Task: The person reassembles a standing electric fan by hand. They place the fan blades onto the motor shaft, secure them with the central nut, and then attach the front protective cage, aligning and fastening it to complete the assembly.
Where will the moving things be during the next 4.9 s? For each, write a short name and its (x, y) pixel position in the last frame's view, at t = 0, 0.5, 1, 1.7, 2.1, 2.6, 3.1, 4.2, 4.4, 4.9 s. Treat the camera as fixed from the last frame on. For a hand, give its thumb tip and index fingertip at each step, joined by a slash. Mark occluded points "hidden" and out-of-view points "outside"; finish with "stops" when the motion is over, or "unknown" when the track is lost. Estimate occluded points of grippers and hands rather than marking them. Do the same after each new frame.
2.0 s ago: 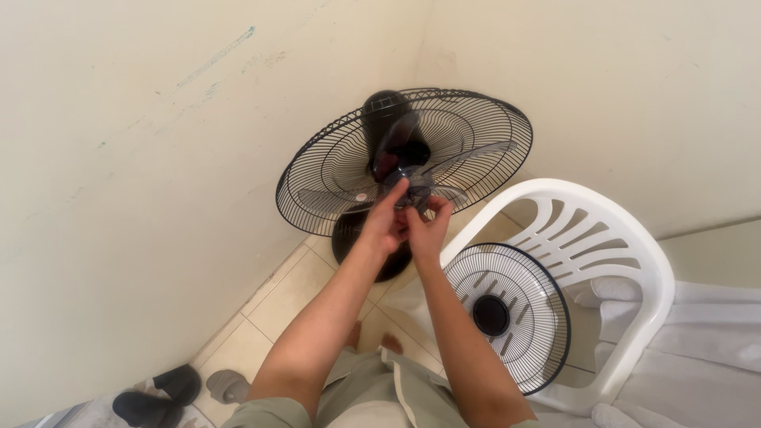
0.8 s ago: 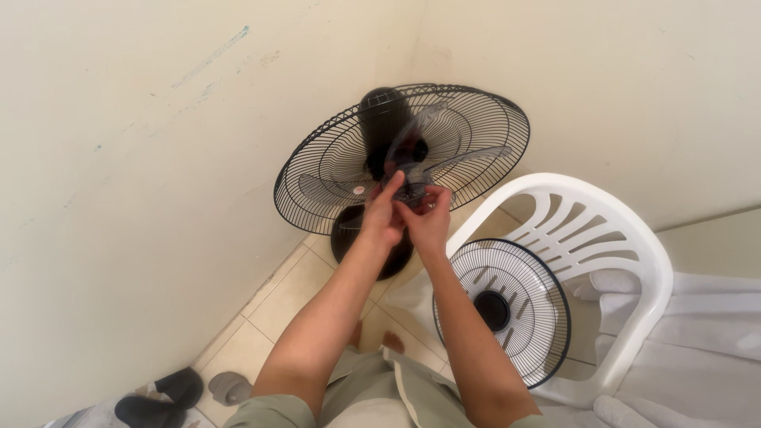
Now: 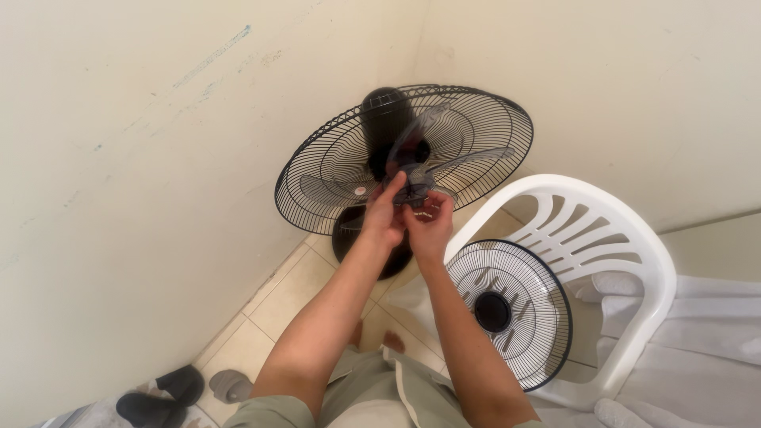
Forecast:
left hand: (401, 173)/(399, 174) (403, 180)/(399, 177) (404, 191)/(400, 186) (397, 184)/(398, 181) (401, 185)/(399, 180) stops
right hand: (406, 205)/(429, 193) (406, 205)/(420, 191) (409, 205)/(424, 201) (410, 208)/(409, 198) (405, 210)/(419, 202) (407, 206)/(420, 199) (418, 200)/(431, 197) (420, 199)/(430, 198) (406, 205)/(421, 199) (404, 211)/(415, 200)

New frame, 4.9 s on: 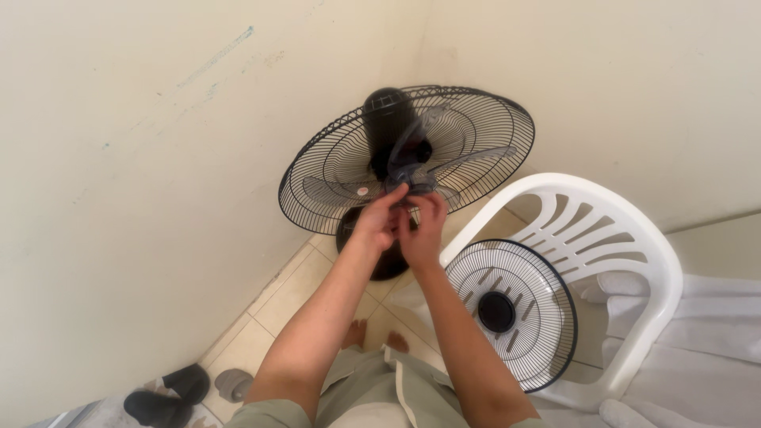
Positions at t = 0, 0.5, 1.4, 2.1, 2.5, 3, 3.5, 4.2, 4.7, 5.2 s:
right hand: (406, 210)/(417, 200) (411, 202)/(424, 197) (407, 201)/(432, 188) (419, 197)/(427, 203) (408, 205)/(414, 198) (411, 200)/(424, 197) (413, 196)/(425, 194) (410, 203)/(424, 197) (415, 198)/(428, 197) (417, 195)/(427, 199)

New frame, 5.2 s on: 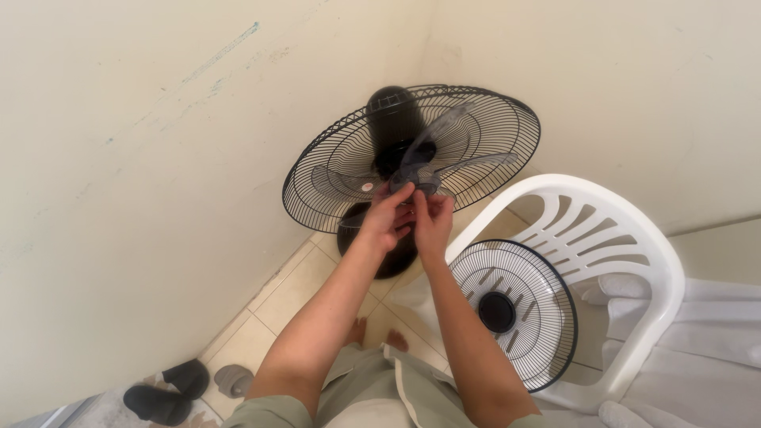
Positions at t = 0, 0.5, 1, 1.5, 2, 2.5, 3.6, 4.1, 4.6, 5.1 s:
black round blade nut: (424, 190) (424, 192) (423, 191) (423, 191) (420, 194) (422, 193) (424, 196) (428, 206) stops
translucent gray fan blades: (416, 180) (415, 180) (414, 180) (416, 180) (416, 181) (414, 182) (418, 185) (425, 195) stops
left hand: (410, 186)/(399, 181) (404, 181)/(400, 182) (407, 179)/(404, 180) (408, 181)/(407, 182) (407, 181)/(405, 178) (404, 182)/(399, 182) (408, 185)/(407, 184) (438, 230)/(415, 214) (520, 312)/(521, 299) (498, 307)/(493, 294)
right hand: (419, 195)/(429, 198) (417, 196)/(434, 195) (409, 197)/(424, 194) (410, 201)/(422, 199) (430, 195)/(416, 198) (422, 193)/(426, 200) (421, 196)/(429, 201) (488, 242)/(473, 246) (550, 332)/(534, 332) (495, 324)/(494, 316)

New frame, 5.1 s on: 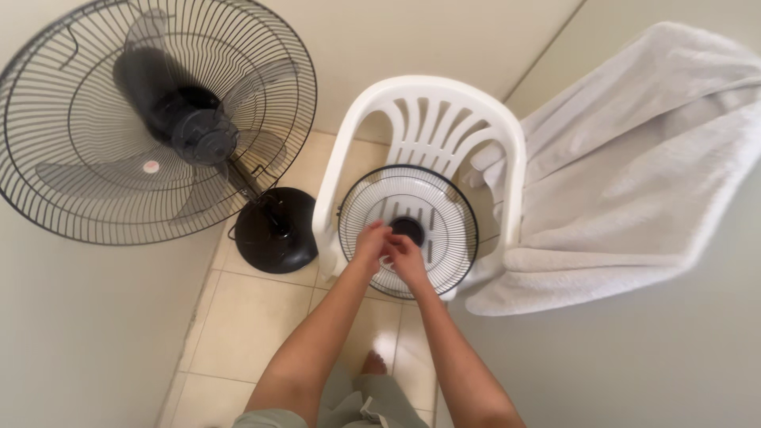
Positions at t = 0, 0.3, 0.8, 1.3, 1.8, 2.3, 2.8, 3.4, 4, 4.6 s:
black wire front fan cage: (408, 232) (408, 232) (402, 232) (396, 229) (431, 230) (430, 236) (427, 292) (402, 288) (407, 294) (359, 294)
left hand: (387, 227)/(382, 219) (366, 224)/(353, 218) (344, 240)/(343, 236) (370, 232)/(362, 219) (391, 219)/(381, 205) (390, 216)/(379, 194) (408, 239)/(395, 196) (323, 239)/(310, 248) (339, 269)/(336, 268) (311, 279)/(294, 283)
right hand: (389, 243)/(387, 237) (362, 239)/(364, 230) (347, 256)/(357, 240) (367, 249)/(366, 242) (469, 213)/(460, 206) (472, 244)/(461, 234) (448, 302)/(439, 290) (439, 262)/(468, 263) (447, 244)/(464, 261) (388, 235)/(396, 241)

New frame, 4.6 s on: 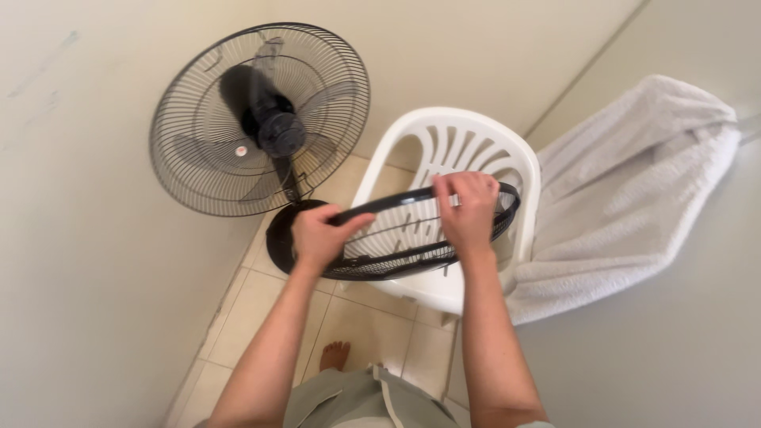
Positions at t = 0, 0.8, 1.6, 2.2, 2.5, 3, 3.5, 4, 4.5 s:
black wire front fan cage: (407, 233) (237, 164) (266, 135) (253, 124) (254, 122) (251, 119) (253, 119) (259, 112) (269, 116)
left hand: (367, 221)/(351, 226) (159, 167)/(146, 187) (146, 86)/(133, 88) (153, 92)/(137, 94) (155, 98)/(139, 99) (159, 103)/(141, 103) (156, 109)/(154, 107) (208, 140)/(138, 137) (221, 173)/(156, 170)
right hand: (436, 181)/(441, 188) (266, 97)/(273, 76) (257, 18)/(259, 9) (257, 28)/(259, 18) (256, 30)/(258, 21) (252, 31)/(255, 25) (261, 30)/(258, 25) (289, 70)/(291, 36) (303, 133)/(313, 103)

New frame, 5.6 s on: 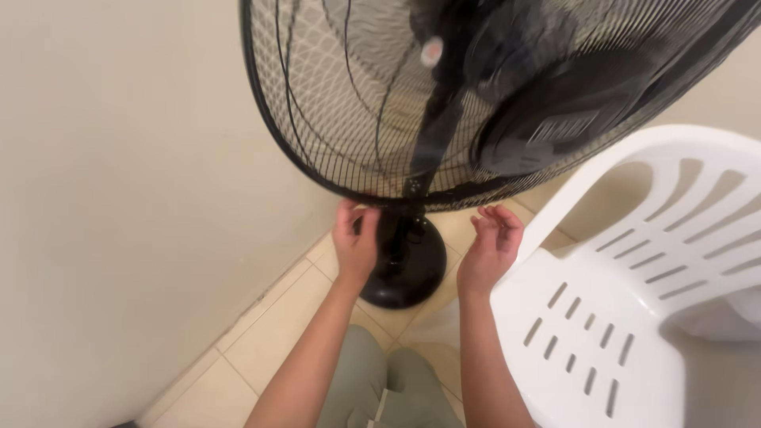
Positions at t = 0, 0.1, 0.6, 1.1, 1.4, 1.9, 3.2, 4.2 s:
black wire front fan cage: (499, 89) (495, 81) (469, 88) (451, 99) (438, 110) (436, 119) (460, 92) (461, 86)
left hand: (371, 207)/(364, 191) (386, 207)/(379, 193) (436, 221)/(430, 203) (431, 219)/(429, 206) (420, 223)/(415, 205) (403, 231)/(394, 210) (421, 204)/(414, 187) (418, 196)/(393, 177)
right hand: (483, 217)/(498, 207) (484, 213)/(493, 203) (456, 208)/(463, 188) (451, 213)/(454, 194) (446, 214)/(447, 195) (446, 218)/(445, 204) (444, 212)/(439, 187) (466, 218)/(438, 188)

